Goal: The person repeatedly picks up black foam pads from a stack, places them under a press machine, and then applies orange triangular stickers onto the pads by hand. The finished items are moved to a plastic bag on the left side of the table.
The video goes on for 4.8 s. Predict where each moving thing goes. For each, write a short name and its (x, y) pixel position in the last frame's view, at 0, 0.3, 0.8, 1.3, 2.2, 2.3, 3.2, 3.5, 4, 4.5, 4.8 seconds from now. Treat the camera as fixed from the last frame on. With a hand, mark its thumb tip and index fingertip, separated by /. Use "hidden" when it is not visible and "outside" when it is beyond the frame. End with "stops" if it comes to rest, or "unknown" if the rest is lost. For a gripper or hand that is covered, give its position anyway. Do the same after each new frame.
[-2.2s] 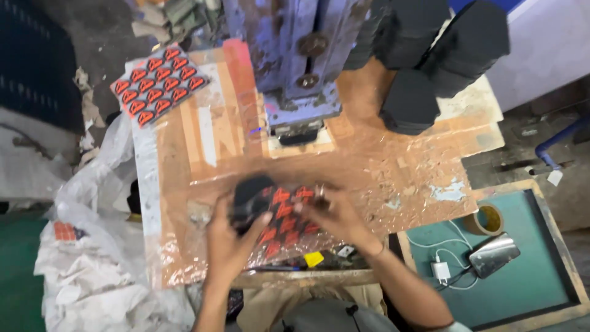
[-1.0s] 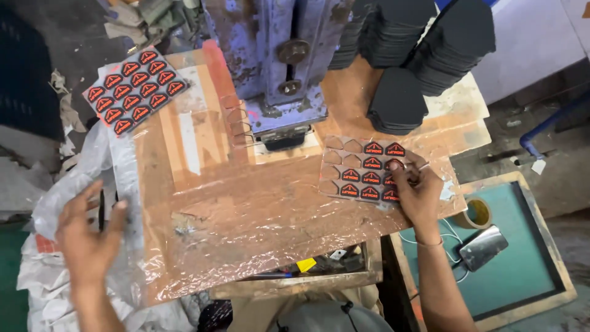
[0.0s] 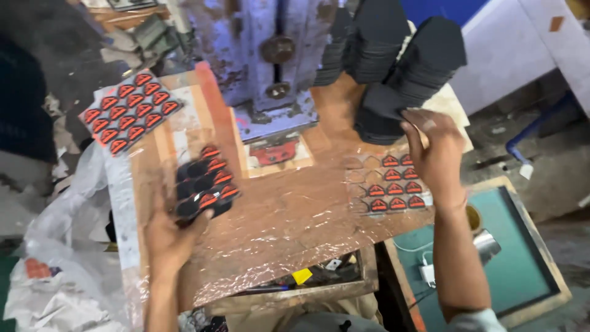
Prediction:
clear sheet of orange stickers: (386, 184) (386, 184) (386, 184) (386, 184) (290, 158) (288, 152) (285, 153) (285, 149) stops
clear sheet of orange stickers: (198, 183) (148, 216) (148, 216) (148, 216) (148, 216) (148, 216) (148, 216) (148, 216) (116, 253) (248, 220) (251, 267)
black foam pad: (201, 191) (151, 232) (151, 232) (151, 232) (151, 232) (151, 232) (151, 232) (151, 232) (119, 275) (252, 209) (259, 204)
black foam pad: (383, 106) (290, 186) (276, 155) stops
left hand: (210, 214)/(158, 173) (146, 251)/(46, 226) (274, 185)/(260, 155) (275, 189)/(264, 163) (274, 193)/(264, 161) (276, 193)/(265, 164) (277, 192)/(262, 161) (268, 194)/(253, 161) (135, 280)/(112, 258) (219, 195)/(222, 195) (251, 180)/(254, 192)
right hand: (399, 131)/(398, 121) (306, 247)/(306, 208) (295, 188)/(292, 150) (308, 195)/(316, 175) (321, 155)/(316, 140) (316, 139)/(314, 124) (313, 139)/(314, 130) (314, 145)/(312, 126) (304, 238)/(297, 211) (276, 199)/(269, 191) (290, 273)/(282, 267)

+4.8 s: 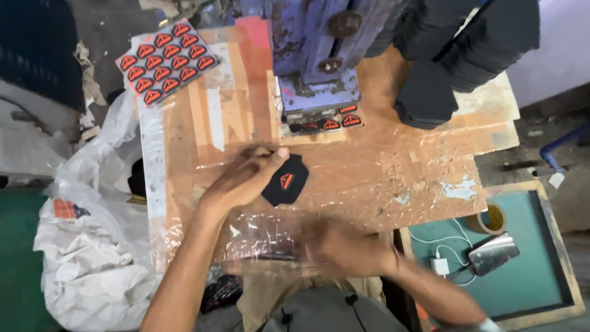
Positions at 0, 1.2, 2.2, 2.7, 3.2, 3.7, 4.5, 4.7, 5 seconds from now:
clear sheet of orange stickers: (320, 124) (318, 127) (181, 183) stops
clear sheet of orange stickers: (272, 242) (421, 182) (421, 182) (421, 182) (437, 187) (285, 174) (286, 151) stops
black foam pad: (312, 127) (307, 131) (157, 188) stops
black foam pad: (428, 90) (428, 90) (305, 136) (308, 129) stops
left hand: (280, 154)/(278, 168) (306, 127)/(286, 89) (288, 164)/(265, 126) (300, 163)/(290, 132) (298, 166)/(288, 137) (300, 169)/(289, 136) (288, 166)/(289, 135) stops
right hand: (308, 252)/(300, 245) (447, 167)/(472, 143) (312, 179)/(320, 139) (321, 164)/(324, 130) (468, 192)/(468, 195) (320, 180)/(314, 165) (317, 148)/(319, 130) stops

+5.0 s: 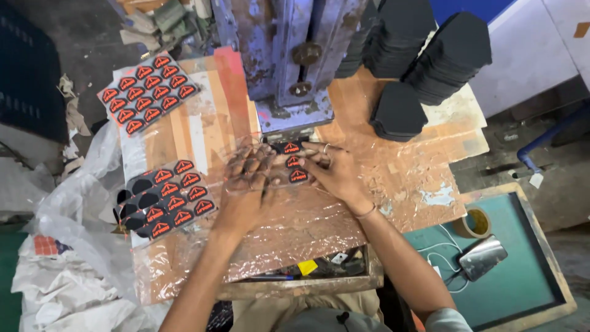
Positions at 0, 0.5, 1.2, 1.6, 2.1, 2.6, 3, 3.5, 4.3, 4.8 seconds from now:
clear sheet of orange stickers: (169, 200) (135, 230) (279, 209) (357, 190) (360, 174) (400, 178) (400, 178) (400, 178) (400, 178) (428, 181)
clear sheet of orange stickers: (271, 165) (266, 159) (266, 159) (266, 159) (266, 159) (275, 161) (243, 182) (206, 213) (174, 210) (174, 210)
black foam pad: (145, 207) (107, 236) (271, 203) (257, 193) hidden hidden hidden hidden hidden hidden
black foam pad: (289, 148) (289, 148) (289, 148) (289, 148) (289, 148) (290, 137) (251, 133) (214, 166) (172, 162) (172, 162)
black foam pad: (400, 109) (400, 109) (400, 109) (400, 109) (400, 109) (400, 109) (394, 104) (304, 181) (283, 141) (285, 139)
left hand: (274, 181)/(271, 152) (132, 246)/(115, 245) (266, 178)/(259, 198) (292, 213)/(293, 191) (184, 178)/(155, 151) (285, 137)/(274, 111) (248, 172)/(239, 148) (211, 196)/(196, 192) (281, 174)/(270, 143) (280, 172)/(269, 144)
right hand: (302, 163)/(301, 145) (327, 219)/(325, 194) (306, 219)/(298, 205) (381, 193)/(380, 181) (387, 176)/(394, 162) (418, 152)/(439, 126) (409, 134)/(409, 118) (326, 229)/(322, 204) (301, 168)/(301, 140) (452, 188)/(458, 191)

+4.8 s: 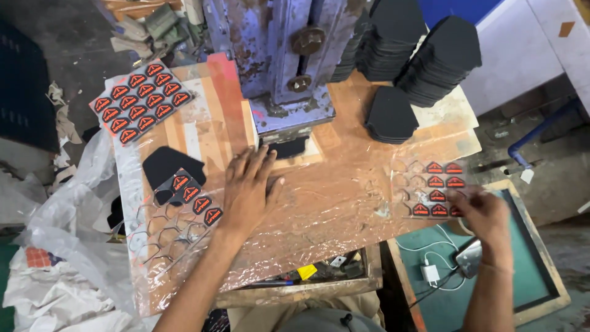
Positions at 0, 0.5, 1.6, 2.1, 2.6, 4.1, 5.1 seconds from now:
clear sheet of orange stickers: (428, 189) (291, 181) (300, 140) (302, 142) (302, 142) (301, 139) (173, 208)
clear sheet of orange stickers: (175, 221) (175, 221) (175, 221) (146, 241) (266, 241) (401, 180) (401, 180)
black foam pad: (172, 173) (172, 173) (172, 173) (137, 196) (268, 196) hidden hidden
black foam pad: (289, 147) (289, 147) (289, 147) (289, 147) (289, 147) (290, 149) (159, 227)
black foam pad: (391, 112) (391, 112) (391, 112) (391, 112) (391, 112) (391, 112) (288, 147)
left hand: (282, 181)/(272, 153) (284, 190)/(278, 154) (291, 184)/(273, 152) (151, 199)/(118, 189) (272, 198)/(275, 192) (283, 148)/(269, 121) (262, 181)/(239, 146)
right hand: (451, 195)/(457, 199) (326, 183)/(318, 165) (326, 129)/(321, 117) (352, 195)/(351, 188) (287, 212)/(283, 200) (427, 164)/(433, 152) (296, 195)/(300, 154)

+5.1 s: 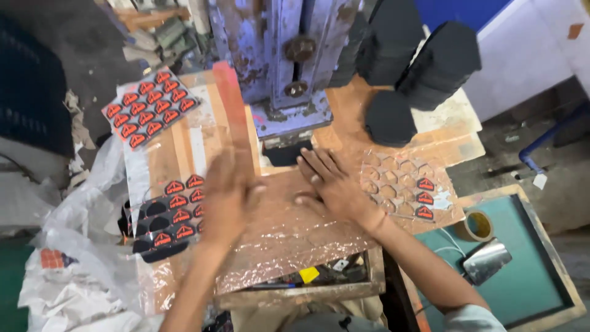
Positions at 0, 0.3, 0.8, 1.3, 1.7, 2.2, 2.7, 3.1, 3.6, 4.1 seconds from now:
clear sheet of orange stickers: (171, 215) (171, 215) (171, 215) (171, 215) (171, 215) (171, 215) (171, 215) (171, 215) (161, 241) (266, 213)
clear sheet of orange stickers: (398, 186) (398, 186) (398, 186) (373, 213) (273, 165) (269, 162) (268, 163) (262, 155) stops
black foam pad: (160, 232) (160, 232) (160, 232) (160, 232) (160, 232) (160, 232) (160, 232) (160, 232) (147, 265) (265, 218)
left hand: (263, 186)/(240, 152) (287, 183)/(273, 153) (288, 187)/(276, 158) (288, 192)/(277, 161) (284, 191)/(275, 160) (281, 186)/(273, 157) (282, 189)/(275, 160) (270, 195)/(259, 168) (160, 270)/(140, 252) (252, 185)/(244, 213)
right hand: (297, 201)/(301, 159) (305, 181)/(304, 145) (339, 194)/(348, 173) (388, 220)/(384, 210) (307, 162)/(305, 149) (301, 163)/(303, 152) (300, 163)/(300, 153) (311, 173)/(309, 165) (290, 249)/(286, 208) (280, 189)/(271, 177)

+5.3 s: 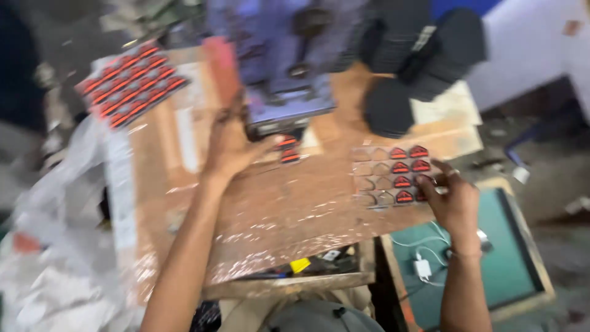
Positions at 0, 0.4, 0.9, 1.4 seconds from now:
clear sheet of orange stickers: (393, 176) (419, 184) stops
clear sheet of orange stickers: (267, 148) (275, 147) (181, 208) (168, 209)
black foam pad: (281, 138) (272, 118) (196, 179) (186, 177)
black foam pad: (388, 105) (419, 109) (318, 179) (299, 137)
left hand: (279, 140)/(243, 89) (284, 137)/(278, 108) (196, 205)/(157, 162) (290, 166)/(282, 134)
right hand: (418, 179)/(430, 163) (417, 145)/(421, 126) (330, 225)/(331, 201) (309, 174)/(314, 133)

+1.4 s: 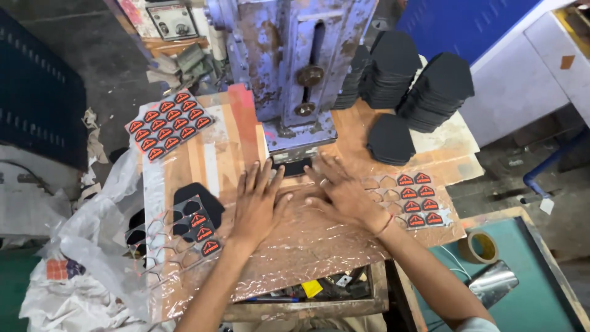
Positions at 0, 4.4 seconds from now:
clear sheet of orange stickers: (406, 201) (360, 196)
left hand: (290, 196)/(281, 167) (301, 205)/(292, 181)
right hand: (307, 201)/(309, 165) (368, 184)/(364, 177)

